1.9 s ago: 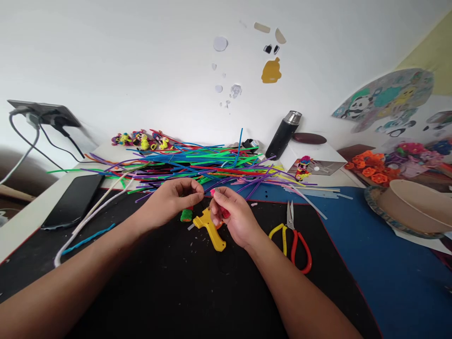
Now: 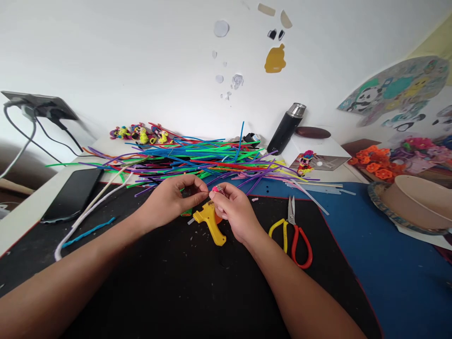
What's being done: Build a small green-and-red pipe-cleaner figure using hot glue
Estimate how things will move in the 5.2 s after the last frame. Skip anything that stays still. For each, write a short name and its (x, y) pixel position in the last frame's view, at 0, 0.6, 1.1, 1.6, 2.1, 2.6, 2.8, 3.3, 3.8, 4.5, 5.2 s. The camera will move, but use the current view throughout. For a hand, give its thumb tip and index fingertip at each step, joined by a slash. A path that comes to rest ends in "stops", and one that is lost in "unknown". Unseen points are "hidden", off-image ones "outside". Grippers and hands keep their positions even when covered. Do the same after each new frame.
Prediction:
pink lighter: (215, 190) (215, 190) (209, 194) (207, 195) hidden hidden hidden (212, 200) stops
left hand: (213, 194)/(205, 196) (209, 195)/(204, 196) (207, 185)/(198, 189) (206, 185)/(198, 190) (205, 187)/(199, 191) (207, 191)/(201, 194) (207, 191)/(201, 194) (207, 192)/(201, 196) stops
right hand: (207, 192)/(216, 198) (207, 191)/(215, 197) (208, 188)/(208, 197) (206, 188)/(205, 201) (198, 196)/(214, 213) (201, 199)/(217, 213) stops

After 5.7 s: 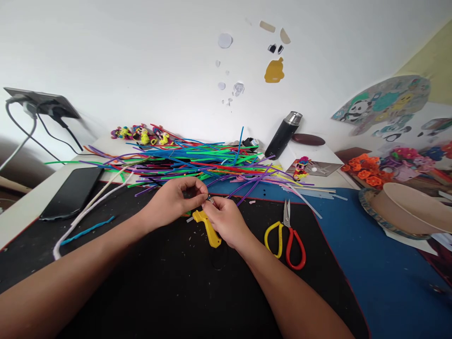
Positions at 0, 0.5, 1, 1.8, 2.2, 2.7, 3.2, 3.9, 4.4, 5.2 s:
pink lighter: (211, 200) (212, 193) (223, 189) (224, 190) (225, 189) (224, 190) (223, 190) (223, 190) (219, 192) (228, 188)
left hand: (209, 195)/(203, 198) (207, 192)/(201, 195) (207, 191)/(201, 194) (209, 192)/(206, 196) (210, 184)/(202, 194) (213, 193)/(208, 193) (209, 182)/(199, 198) (214, 192)/(207, 195) (214, 192)/(207, 196) (211, 188)/(209, 185)
right hand: (199, 202)/(214, 213) (201, 196)/(215, 209) (210, 188)/(219, 197) (210, 191)/(219, 198) (212, 190)/(222, 199) (211, 190)/(222, 200) (211, 190)/(221, 200) (210, 190)/(220, 200) (206, 193)/(217, 201) (214, 188)/(216, 192)

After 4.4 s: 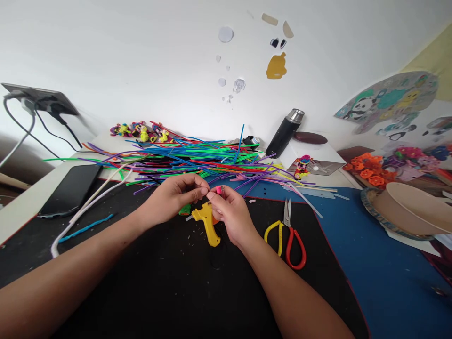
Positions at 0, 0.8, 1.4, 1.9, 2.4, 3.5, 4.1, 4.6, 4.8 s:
pink lighter: (219, 190) (228, 187) (221, 189) (226, 187) (229, 185) (227, 187) (225, 188) (231, 184) (230, 184)
left hand: (213, 190)/(207, 194) (210, 186)/(209, 183) (216, 194)/(212, 187) (211, 182)/(205, 188) (189, 157)/(181, 171) (214, 192)/(209, 191) (209, 190)/(206, 195) (206, 188)/(202, 192) (205, 186)/(201, 191)
right hand: (206, 192)/(216, 200) (214, 186)/(216, 191) (207, 190)/(213, 196) (213, 186)/(217, 194) (216, 185)/(219, 191) (214, 186)/(216, 193) (211, 188)/(214, 194) (218, 184)/(219, 191) (218, 183)/(219, 194)

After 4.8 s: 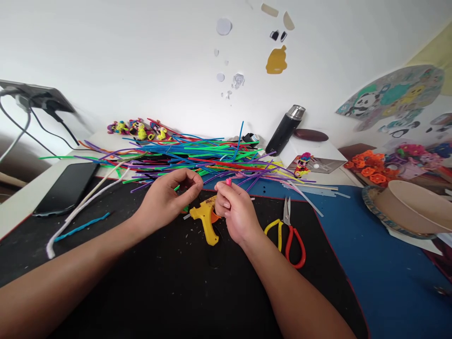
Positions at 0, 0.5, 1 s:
right hand: (215, 181)/(217, 192) (208, 186)/(210, 192) (206, 187)/(214, 195)

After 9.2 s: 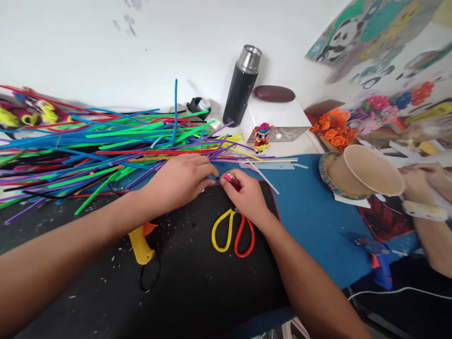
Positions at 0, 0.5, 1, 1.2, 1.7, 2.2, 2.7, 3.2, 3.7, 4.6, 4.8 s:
pink lighter: (232, 180) (231, 181) (239, 178) (238, 179) (238, 180) (238, 180) (238, 181) (237, 180) (223, 181) (202, 186) (201, 187)
left hand: (212, 178)/(214, 178) (217, 179)/(216, 180) (209, 172)/(208, 177) (209, 171)/(208, 175) (210, 171)/(209, 175) (213, 168)/(215, 169) (218, 169)/(215, 172) (210, 171)/(204, 174) (180, 176)/(173, 177) (189, 189)/(182, 190) (190, 190)/(184, 191)
right hand: (222, 180)/(224, 185) (222, 182)/(224, 186) (228, 177)/(228, 181) (228, 178)/(228, 182) (228, 179)/(228, 183) (227, 178)/(227, 182) (228, 178)/(229, 184) (227, 180)/(227, 185) (207, 181)/(214, 190) (184, 190)/(187, 191) (183, 191)/(188, 193)

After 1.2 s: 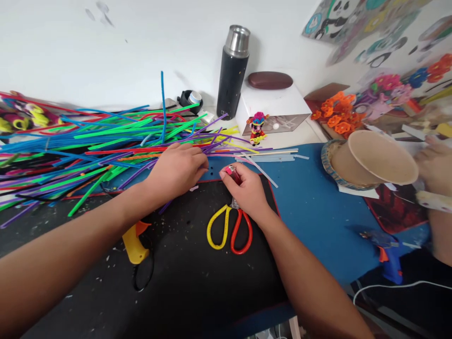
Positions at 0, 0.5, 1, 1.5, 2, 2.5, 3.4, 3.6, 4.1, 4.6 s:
pink lighter: (233, 174) (233, 175) (233, 175) (232, 176) (231, 175) (213, 177) (189, 182) stops
left hand: (203, 167)/(202, 171) (204, 167)/(204, 171) (207, 163)/(210, 165) (212, 165)/(210, 168) (198, 166)/(194, 169) (162, 172)/(159, 174) (172, 186)/(169, 188) (174, 187)/(170, 189) (170, 186)/(168, 185) (168, 188)/(171, 192)
right hand: (222, 173)/(223, 178) (221, 174)/(222, 178) (221, 174)/(222, 178) (221, 174)/(224, 179) (220, 176)/(222, 180) (195, 178)/(205, 186) (167, 187)/(175, 188) (166, 188)/(176, 191) (170, 186)/(186, 193) (168, 190)/(184, 197)

